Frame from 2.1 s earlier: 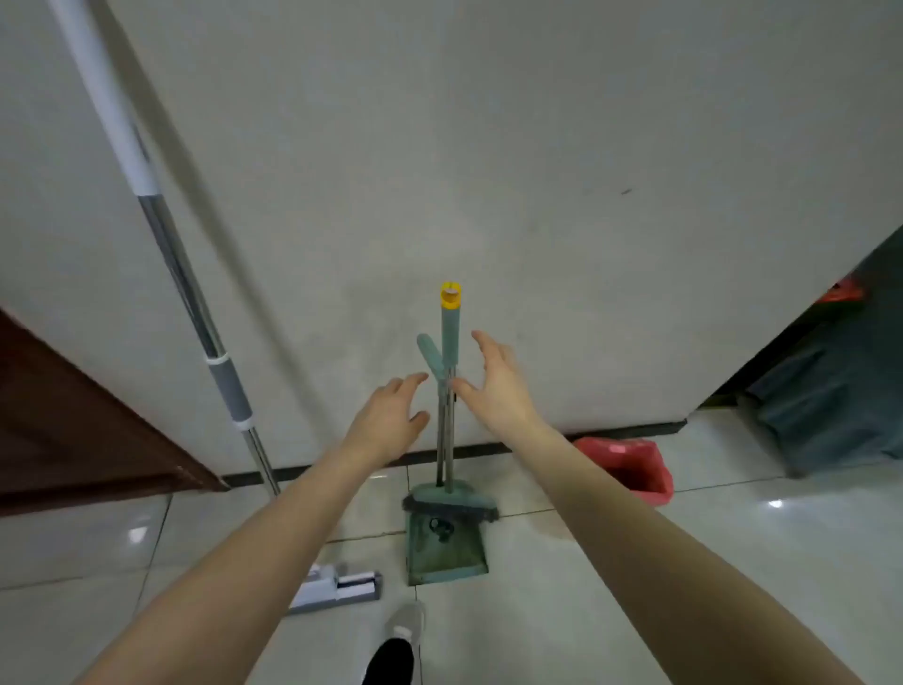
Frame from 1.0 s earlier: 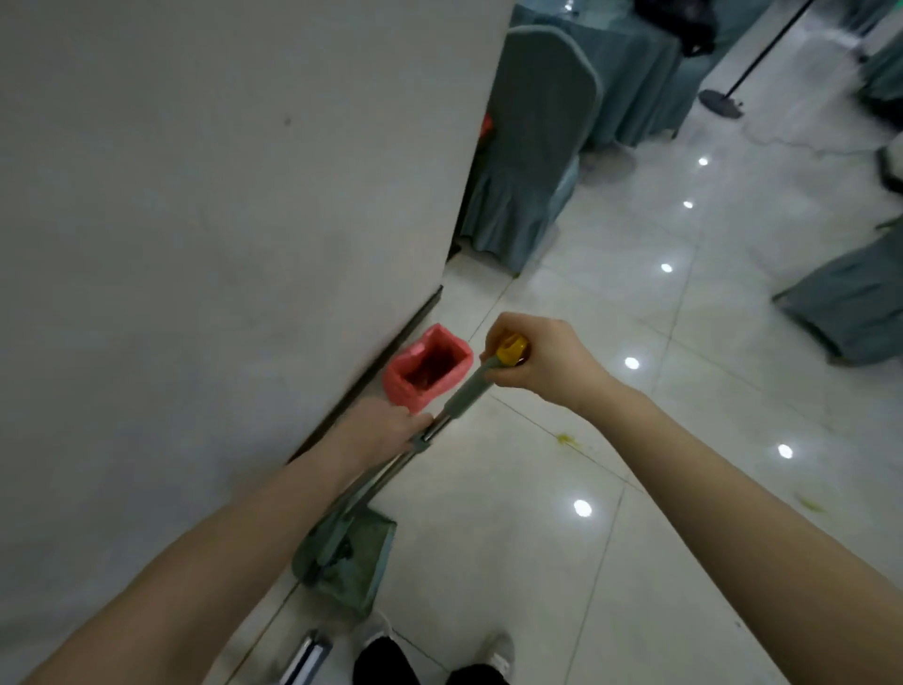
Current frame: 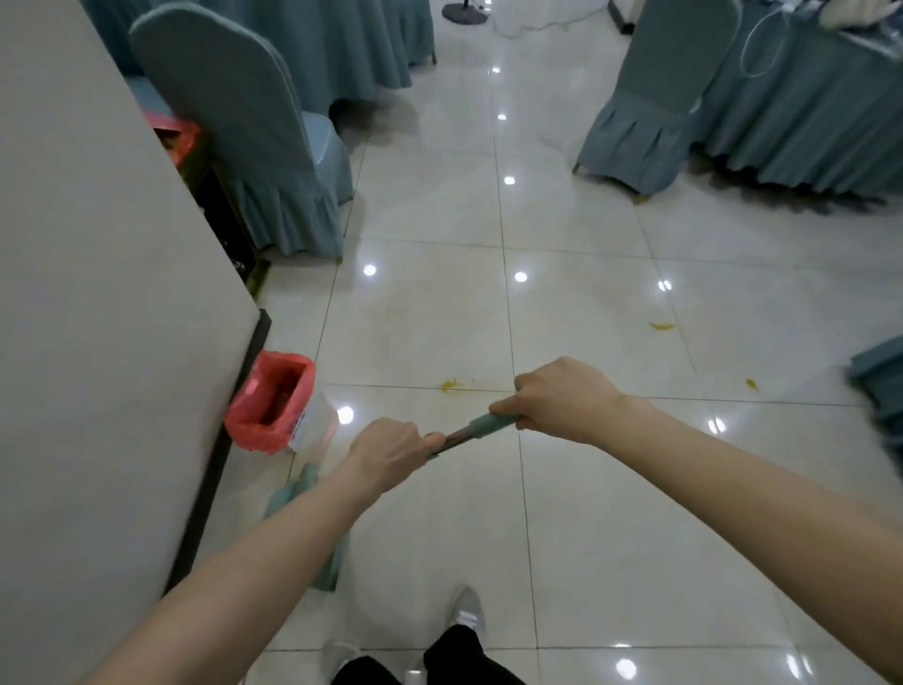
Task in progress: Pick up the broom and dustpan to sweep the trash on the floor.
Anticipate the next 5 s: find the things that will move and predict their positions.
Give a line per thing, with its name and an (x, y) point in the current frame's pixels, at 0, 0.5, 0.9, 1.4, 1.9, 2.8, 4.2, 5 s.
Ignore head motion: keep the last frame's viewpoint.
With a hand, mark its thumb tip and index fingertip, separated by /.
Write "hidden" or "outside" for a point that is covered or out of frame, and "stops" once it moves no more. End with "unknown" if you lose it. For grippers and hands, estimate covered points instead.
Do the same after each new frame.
green broom with metal handle: (442, 445) (577, 438) (707, 414) (795, 430) (791, 469) (898, 629) outside (815, 601)
green long-handled dustpan: (325, 558) (469, 461) (592, 415) (690, 422) (741, 438) (766, 435) (748, 440) (746, 459)
left hand: (420, 443)/(427, 431) (545, 395)/(538, 381) (638, 335)/(631, 325) (727, 346)/(722, 334) (784, 367)/(777, 355) (859, 362)/(857, 351) (823, 376)/(825, 368) (837, 411)/(837, 401)
right hand: (511, 410)/(493, 404) (775, 432)/(744, 414) (901, 470)/(893, 462) outside outside/(879, 539) outside outside outside

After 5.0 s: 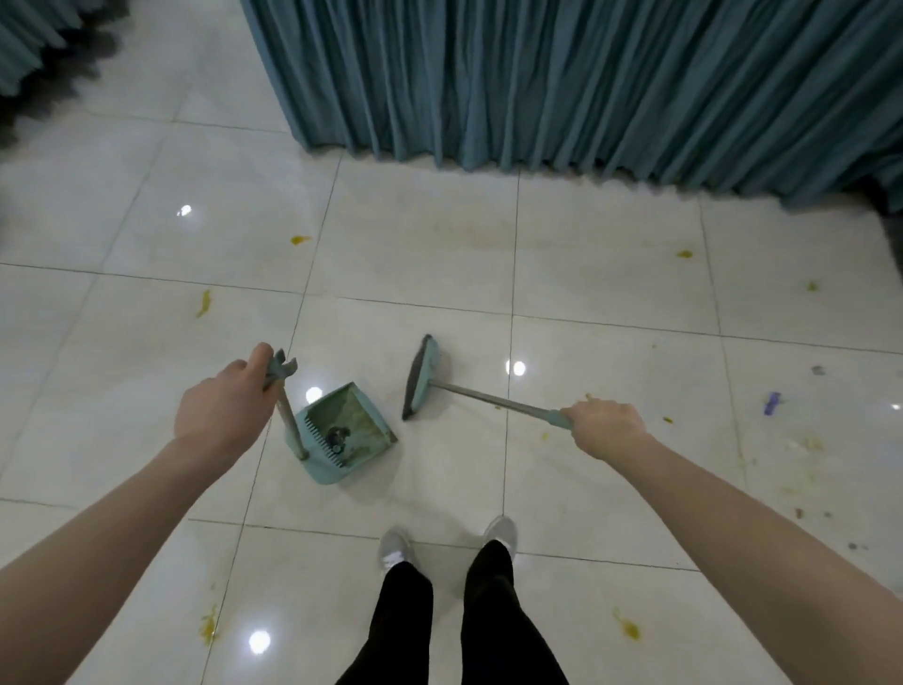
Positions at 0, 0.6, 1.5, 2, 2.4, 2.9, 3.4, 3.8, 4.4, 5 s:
green broom with metal handle: (476, 395) (756, 438) (674, 555) (851, 593) (860, 473) (712, 274) (791, 330) outside outside outside
green long-handled dustpan: (333, 434) (539, 393) (553, 482) (647, 514) (693, 436) (640, 252) (676, 193) (775, 203) outside outside
small purple wrapper: (772, 404) (772, 404) (772, 404) (772, 404) (772, 404) (772, 404) (772, 404) (772, 404) (784, 403) (799, 403)
left hand: (276, 375)/(262, 372) (494, 329)/(480, 320) (539, 417)/(532, 404) (622, 430)/(612, 422) (669, 357)/(660, 344) (624, 199)/(616, 189) (677, 157)/(675, 143) (778, 151)/(777, 138) outside outside
right hand: (586, 423)/(572, 420) (898, 492)/(858, 479) (852, 664)/(818, 628) outside outside (800, 324)/(779, 325) outside/(890, 410) outside outside outside

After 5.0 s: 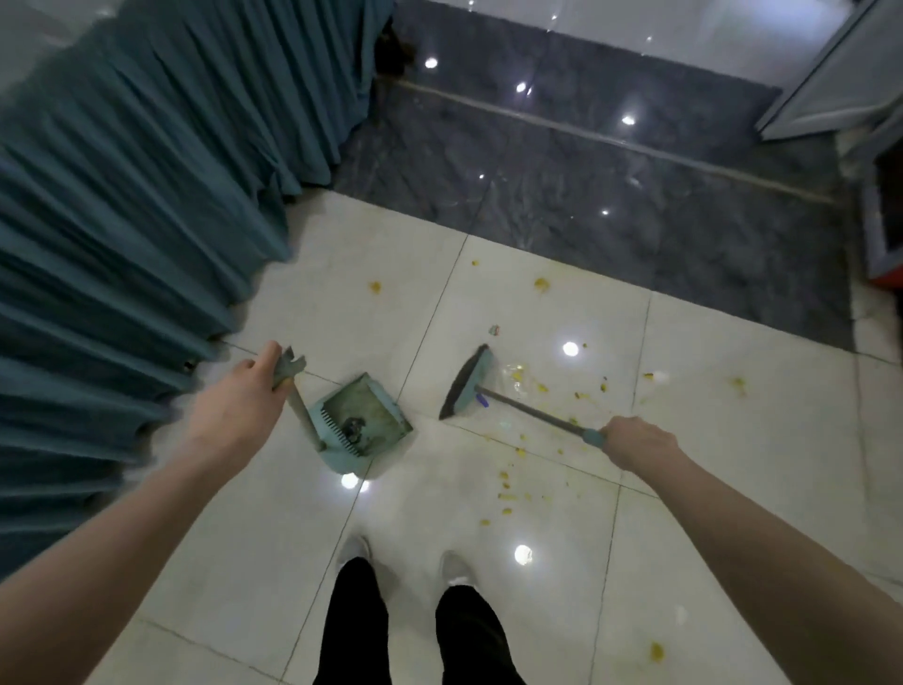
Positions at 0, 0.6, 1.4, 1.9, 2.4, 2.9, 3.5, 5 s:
green broom with metal handle: (519, 407) (504, 425) (492, 217) (522, 312) (522, 432) (574, 247) (592, 93) (653, 337)
green long-handled dustpan: (351, 425) (335, 385) (420, 209) (405, 258) (386, 293) (447, 196) (518, 63) (664, 171)
small purple wrapper: (481, 400) (523, 469) stops
left hand: (289, 371)/(276, 362) (295, 314)/(285, 299) (378, 175)/(369, 166) (387, 193)/(383, 179) (378, 211)/(371, 197) (433, 127)/(435, 107) (505, 22)/(502, 9) (677, 135)/(694, 123)
right hand: (612, 440)/(612, 444) (600, 475)/(601, 483) (538, 253)/(540, 256) (579, 363)/(580, 370) (576, 486)/(596, 515) (637, 286)/(634, 304) (642, 119)/(645, 125) (654, 396)/(643, 409)

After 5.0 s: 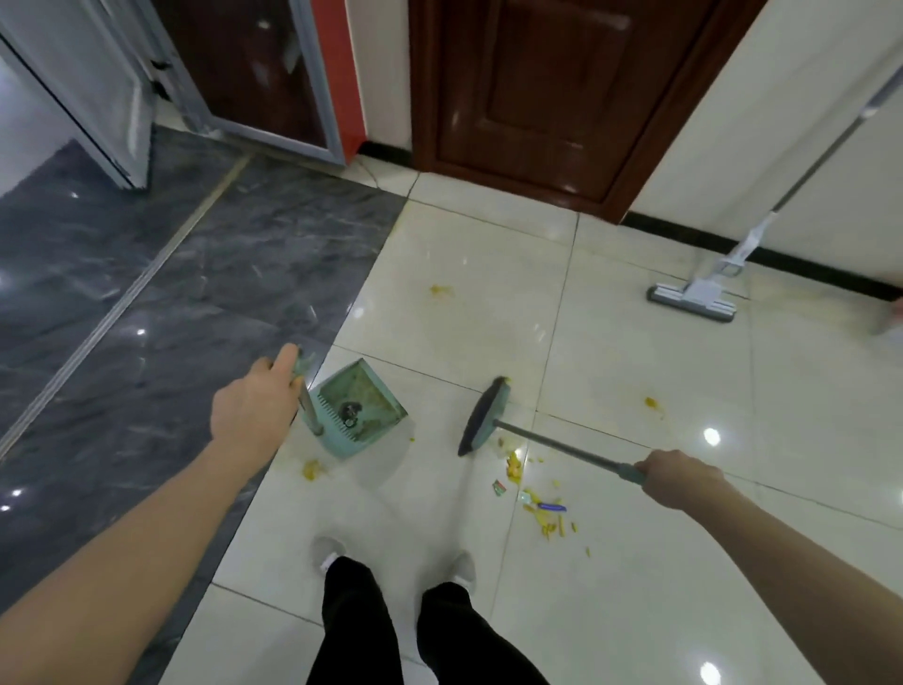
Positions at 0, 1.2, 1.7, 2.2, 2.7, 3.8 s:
green broom with metal handle: (540, 439) (553, 457) (543, 369) (574, 394) (646, 517) (719, 582)
green long-handled dustpan: (348, 408) (368, 412) (416, 380) (444, 386) (486, 433) (586, 655)
left hand: (296, 384)/(286, 361) (342, 364)/(337, 347) (388, 342)/(383, 325) (418, 348)/(415, 331) (473, 379)/(471, 362) (532, 612)/(520, 600)
right hand: (645, 473)/(643, 477) (668, 531)/(656, 528) (632, 424)/(624, 426) (645, 457)/(648, 460) (758, 624)/(757, 634) (872, 624)/(852, 615)

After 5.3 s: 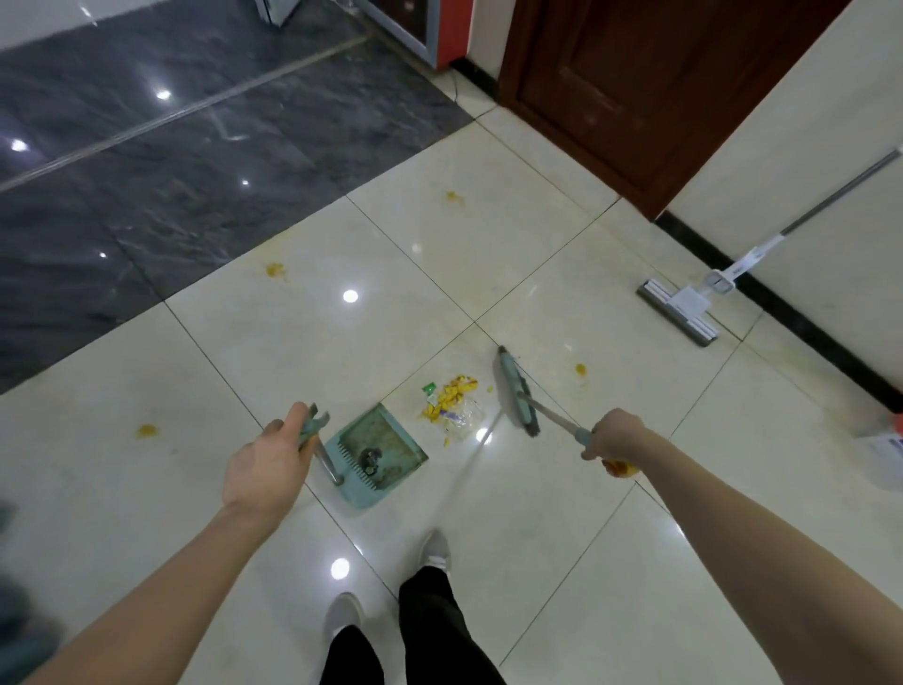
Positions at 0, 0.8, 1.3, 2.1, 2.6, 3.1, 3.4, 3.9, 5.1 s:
green broom with metal handle: (545, 411) (470, 420) (466, 461) (460, 527) (434, 486) (430, 524) (405, 591) (437, 565) (456, 505)
green long-handled dustpan: (370, 456) (324, 495) (322, 501) (324, 545) (316, 554) (317, 548) (309, 573) (271, 608) (339, 612)
pile of yellow scraps: (451, 395) (451, 395) (451, 395) (451, 395) (451, 395) (364, 485) (325, 551) (279, 595) (347, 607)
small purple wrapper: (450, 415) (450, 415) (450, 415) (450, 415) (450, 415) (427, 446) (402, 479) (285, 634) (371, 622)
clear plastic wrapper: (467, 418) (467, 418) (467, 418) (467, 418) (334, 527) (334, 528) hidden hidden hidden
left hand: (313, 436)/(300, 424) (282, 489)/(270, 476) (279, 483)/(266, 467) (300, 523)/(294, 504) (278, 536)/(270, 519) (288, 529)/(280, 512) (278, 536)/(269, 516) (239, 581)/(230, 562) (276, 642)/(254, 630)
right hand: (581, 451)/(599, 452) (545, 484)/(540, 468) (582, 506)/(557, 490) (497, 573)/(513, 599) (511, 532)/(531, 557) (503, 589)/(509, 591) (497, 640)/(522, 628) (499, 635)/(509, 654) (539, 552)/(539, 551)

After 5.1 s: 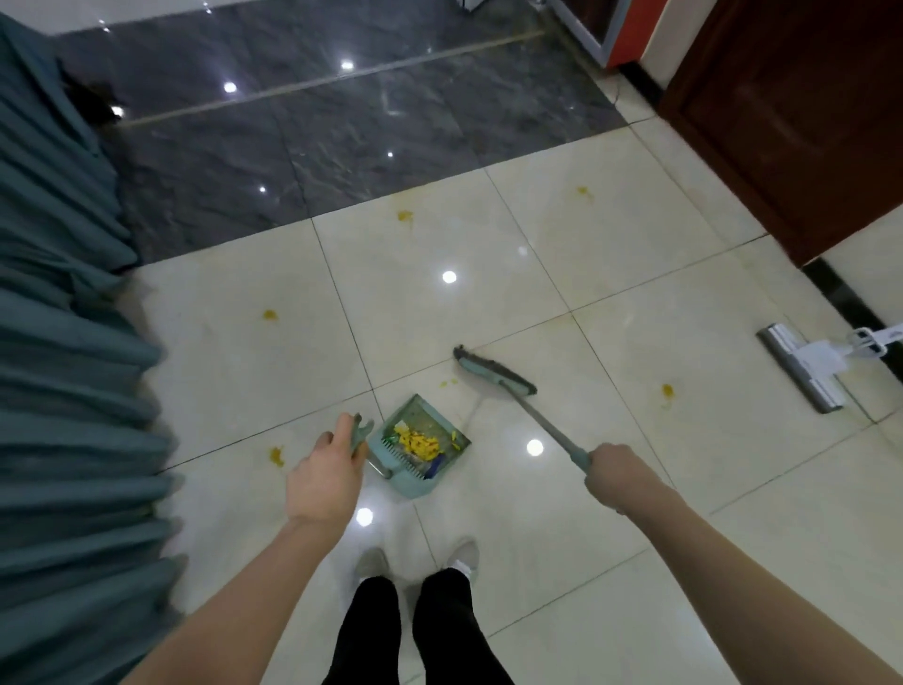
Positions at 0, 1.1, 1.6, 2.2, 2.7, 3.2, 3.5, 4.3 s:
green broom with metal handle: (531, 410) (528, 560) (470, 636) (459, 558) (488, 623) outside outside outside
green long-handled dustpan: (412, 446) (361, 576) (352, 594) (342, 588) (357, 610) outside outside outside
pile of yellow scraps: (419, 445) (378, 549) (370, 567) (370, 564) (375, 571) (587, 606) (825, 660) outside
small purple wrapper: (435, 465) (354, 653) (339, 657) (322, 661) outside outside outside outside
left hand: (361, 444)/(346, 430) (325, 553)/(312, 535) (328, 546)/(314, 524) (320, 548)/(309, 530) (322, 570)/(304, 559) (625, 668)/(603, 635) outside outside
right hand: (598, 473)/(598, 475) (600, 650)/(598, 645) outside (531, 648)/(535, 638) outside outside outside outside

